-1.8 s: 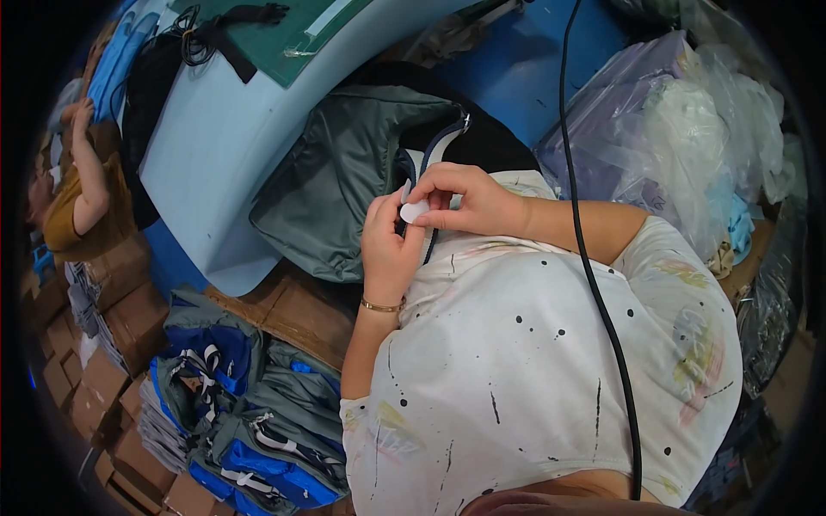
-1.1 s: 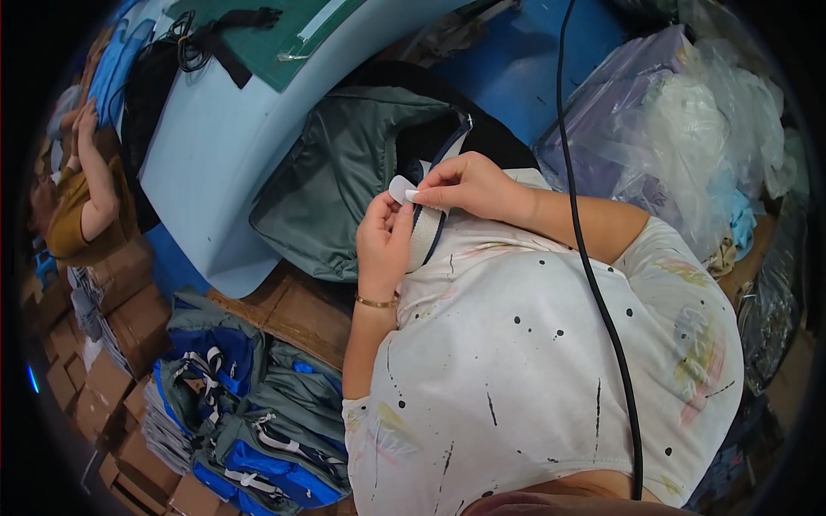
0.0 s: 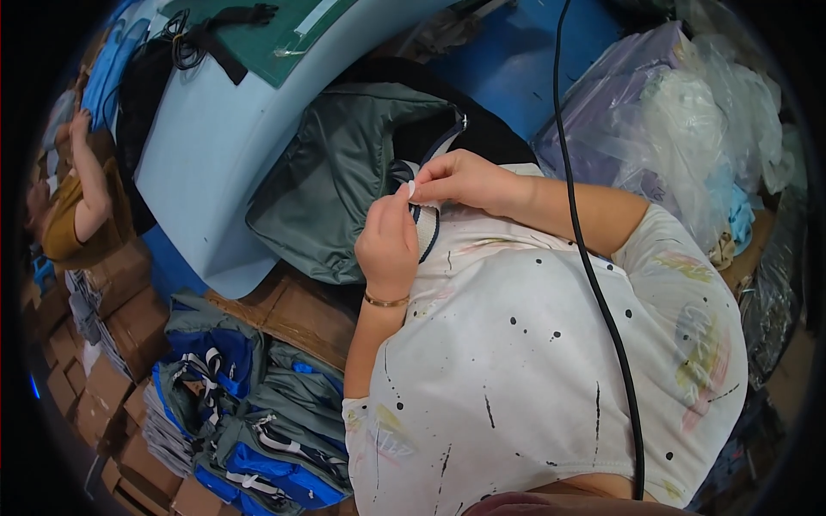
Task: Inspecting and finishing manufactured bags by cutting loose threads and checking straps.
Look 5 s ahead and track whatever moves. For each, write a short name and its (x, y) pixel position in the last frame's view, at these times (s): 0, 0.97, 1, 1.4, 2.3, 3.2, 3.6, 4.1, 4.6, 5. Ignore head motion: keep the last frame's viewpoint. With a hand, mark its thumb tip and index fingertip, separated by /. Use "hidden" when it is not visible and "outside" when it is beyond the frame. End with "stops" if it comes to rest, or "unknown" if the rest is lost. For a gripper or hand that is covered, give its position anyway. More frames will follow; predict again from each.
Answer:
green and blue bag with straps: (333, 174) (331, 174) (331, 175) (326, 186) (320, 191) (325, 183) (319, 189) (324, 190) (323, 195) (322, 196)
white strap tie: (410, 190) (424, 200) (423, 201) (409, 251) hidden (413, 224) (415, 214) (416, 203) (413, 201) (411, 199)
left hand: (404, 208)/(407, 186) (414, 220)/(421, 202) (415, 220)/(421, 203) (396, 260)/(402, 249) (398, 285)/(356, 224) (407, 246)/(372, 217) (421, 240)/(382, 195) (416, 226)/(413, 214) (445, 228)/(416, 180) (421, 232)/(409, 208)
right hand: (412, 194)/(412, 198) (431, 201)/(430, 192) (432, 198)/(432, 190) (417, 240)/(410, 233) (415, 257)/(406, 255) (392, 204)/(394, 185) (403, 221)/(399, 209) (400, 187)/(408, 167) (415, 219)/(421, 210) (395, 169)/(410, 155)

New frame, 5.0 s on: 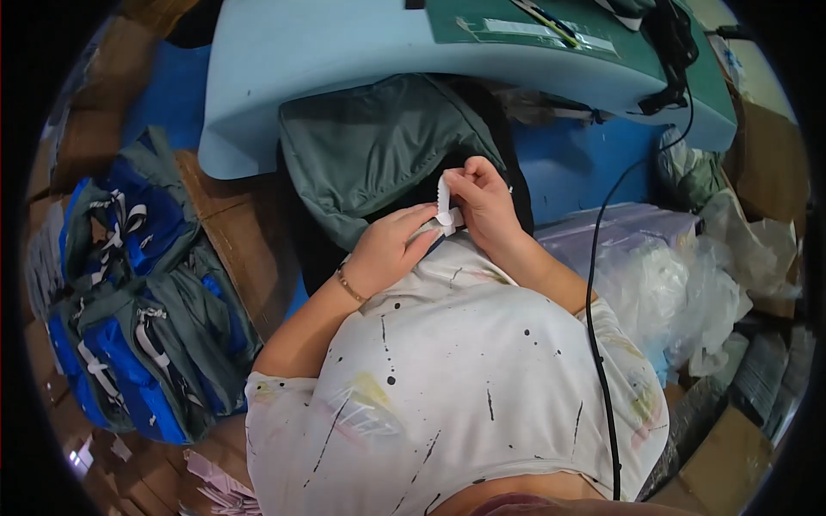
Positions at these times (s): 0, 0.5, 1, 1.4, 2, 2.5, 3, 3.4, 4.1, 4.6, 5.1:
green and blue bag with straps: (377, 148) (379, 149) (374, 154) (368, 155) (360, 151) (354, 140) (324, 182) (289, 194) (109, 321) (56, 234) hidden
white strap tie: (444, 206) (434, 214) (416, 232) (432, 225) (453, 216) (454, 54) (310, 289) (320, 210) (145, 318) (102, 281) hidden
left hand: (433, 237)/(436, 212) (424, 244)/(422, 214) (427, 254)/(421, 228) (444, 270)/(442, 256) (419, 255)/(411, 235) (313, 209)/(300, 214) (348, 206)/(370, 204) (327, 232)/(319, 208) (168, 336)/(146, 335) (115, 253)/(77, 250) unknown
right hand: (450, 176)/(468, 175) (447, 176)/(446, 165) (424, 241)/(418, 228) (417, 245)/(411, 240) (451, 205)/(444, 182) (490, 105)/(458, 82) (354, 346)/(316, 320) (350, 217)/(324, 184) (380, 119)/(371, 110) unknown

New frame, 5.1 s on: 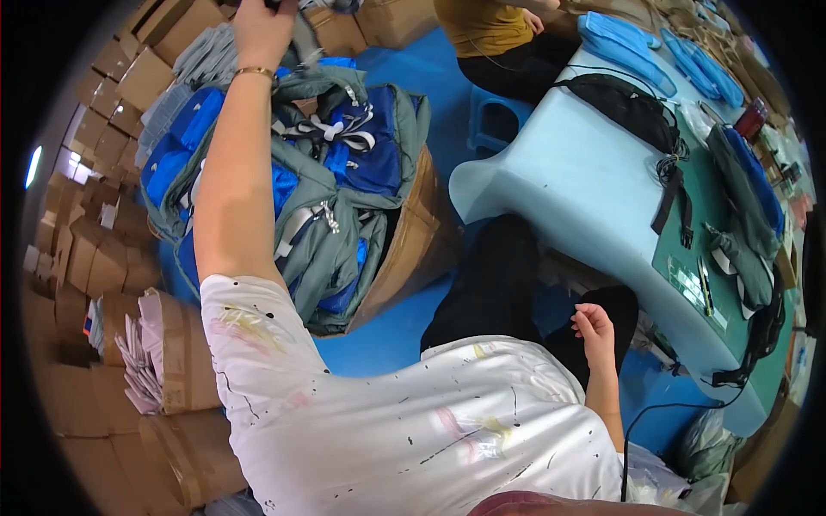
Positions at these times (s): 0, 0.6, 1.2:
green and blue bag with straps: (294, 32) (345, 97) (347, 97)
left hand: outside (325, 149)/(339, 125) (336, 145)/(348, 120)

